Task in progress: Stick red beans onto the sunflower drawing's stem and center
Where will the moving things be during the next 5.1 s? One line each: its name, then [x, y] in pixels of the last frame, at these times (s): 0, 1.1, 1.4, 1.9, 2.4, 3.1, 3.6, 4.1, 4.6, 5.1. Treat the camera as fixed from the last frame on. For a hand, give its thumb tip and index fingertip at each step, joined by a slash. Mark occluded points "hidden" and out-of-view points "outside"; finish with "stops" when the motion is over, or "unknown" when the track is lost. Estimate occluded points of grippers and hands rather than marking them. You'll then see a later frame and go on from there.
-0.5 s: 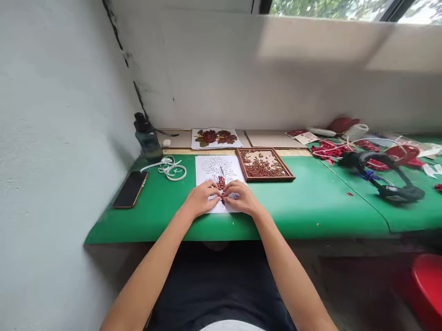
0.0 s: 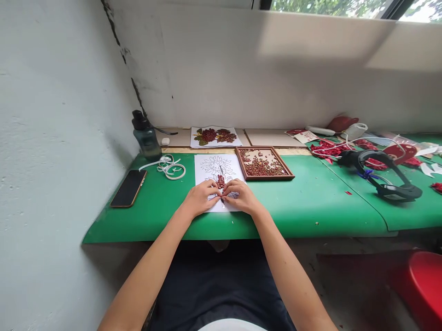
left hand: [219, 197]/[221, 198] [219, 197]/[222, 198] [218, 197]/[223, 198] [220, 197]/[226, 189] [223, 196]/[226, 183] [220, 193]/[222, 183] [214, 190]/[221, 182] [213, 190]/[221, 182] [212, 190]/[219, 180] [209, 186]/[217, 178]
right hand: [222, 197]/[223, 198] [223, 196]/[222, 197] [221, 195]/[222, 196] [229, 182]/[229, 186] [229, 183]/[229, 187] [228, 187]/[226, 188] [228, 187]/[225, 188] [228, 187]/[225, 188] [258, 161]/[254, 157] [258, 156]/[260, 152]

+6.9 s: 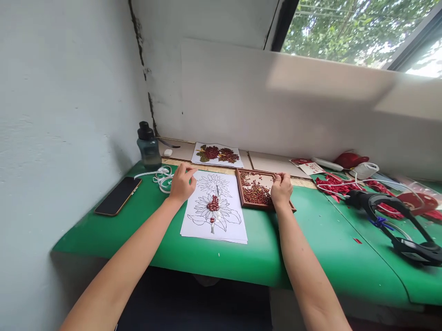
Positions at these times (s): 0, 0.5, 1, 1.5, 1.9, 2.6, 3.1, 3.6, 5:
red bean: [275, 177] [275, 177] [264, 175] [225, 187] [226, 187] [226, 187] [225, 188] [229, 186] [233, 184]
left hand: [193, 176]/[200, 168] [192, 176]/[199, 171] [193, 178]/[200, 176] [206, 192]/[211, 182] [210, 206]/[216, 188] [214, 206]/[215, 190] [215, 202]/[215, 189] [216, 199]/[220, 193] [219, 206]/[223, 204]
right hand: [279, 175]/[276, 175] [277, 175]/[276, 176] [264, 173]/[263, 174] [226, 189]/[224, 188] [228, 188]/[225, 188] [228, 189]/[226, 188] [227, 190]/[225, 190] [229, 187]/[229, 187] [234, 185]/[234, 185]

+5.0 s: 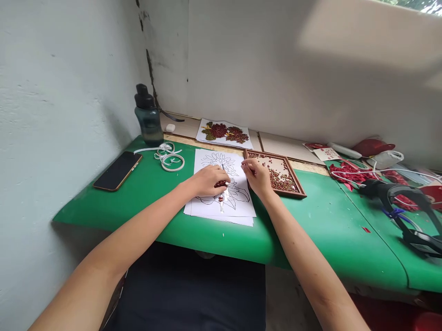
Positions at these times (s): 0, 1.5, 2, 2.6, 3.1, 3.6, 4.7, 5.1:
red bean: [242, 165] hidden [235, 176] hidden hidden [234, 185] [234, 191] [233, 190]
left hand: [226, 187]/[229, 185] [223, 180]/[230, 178] [225, 184]/[227, 179] [224, 184]/[227, 180] [223, 185]/[230, 181] [221, 196]/[226, 195] [226, 199]/[227, 195] [225, 198]/[226, 196]

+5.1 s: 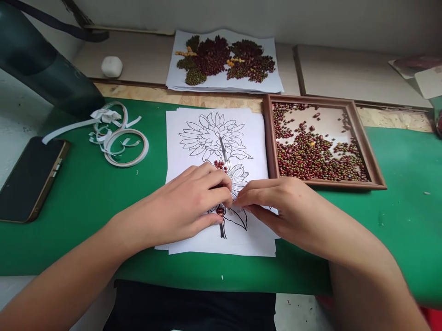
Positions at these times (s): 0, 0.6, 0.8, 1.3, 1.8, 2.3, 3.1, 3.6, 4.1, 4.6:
red bean: [236, 202] [228, 228] [230, 220] [229, 233] [219, 224] [221, 224] stops
left hand: [222, 216]/[224, 210] [224, 214]/[223, 221] [225, 213]/[223, 219] [223, 215]/[226, 219] [212, 207]/[231, 195] [214, 213]/[233, 194] [214, 214]/[231, 192] [222, 220]/[234, 190] [233, 227]/[241, 187] [234, 224]/[245, 177]
right hand: [249, 202]/[231, 211] [238, 225]/[227, 237] [238, 219]/[230, 228] [239, 226]/[229, 236] [229, 218]/[223, 229] [230, 217]/[227, 226] [234, 216]/[230, 225] [239, 212]/[244, 213] [372, 123]/[367, 117] [309, 136]/[303, 128]

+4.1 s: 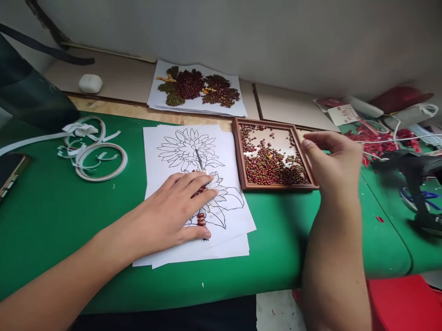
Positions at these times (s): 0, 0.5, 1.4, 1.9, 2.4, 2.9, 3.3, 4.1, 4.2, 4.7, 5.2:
sunflower drawing sheet: [197, 185] [196, 183] [193, 165] stops
red bean: hidden hidden [269, 147] [262, 144] [187, 215] [184, 213] [185, 209] [184, 212] stops
left hand: [212, 232]/[218, 194] [212, 228]/[220, 184] [195, 206]/[206, 163] [195, 205]/[205, 167] [193, 195]/[203, 167] stops
right hand: [303, 142]/[300, 138] [267, 150]/[263, 144] [271, 148]/[269, 150] [262, 146]/[268, 139] [188, 216]/[188, 215] [191, 212]/[185, 212] [191, 208]/[186, 209] [188, 211]/[184, 214] [188, 211]/[184, 214] [189, 211]/[185, 214] [189, 208]/[188, 215]

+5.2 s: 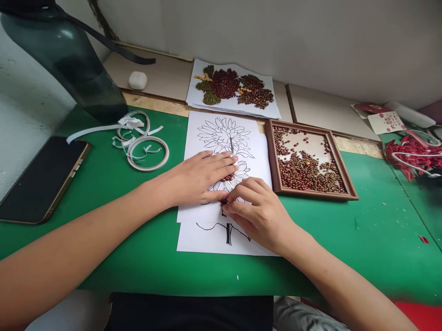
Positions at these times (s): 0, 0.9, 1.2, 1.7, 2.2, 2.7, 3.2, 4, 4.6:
red bean: hidden hidden hidden hidden hidden hidden hidden [292, 178] [296, 159]
left hand: [229, 194]/[238, 169] [228, 193]/[237, 167] [230, 194]/[241, 164] [229, 204]/[244, 170] [230, 203]/[241, 168] [227, 176]/[231, 171] [227, 178]/[235, 173] stops
right hand: [228, 205]/[226, 211] [226, 207]/[226, 211] [295, 158]/[295, 160] [311, 159]/[309, 158] [295, 180]/[294, 179] [293, 177]/[293, 180] [296, 172]/[291, 170] [290, 177]/[294, 181] [300, 158]/[297, 163]

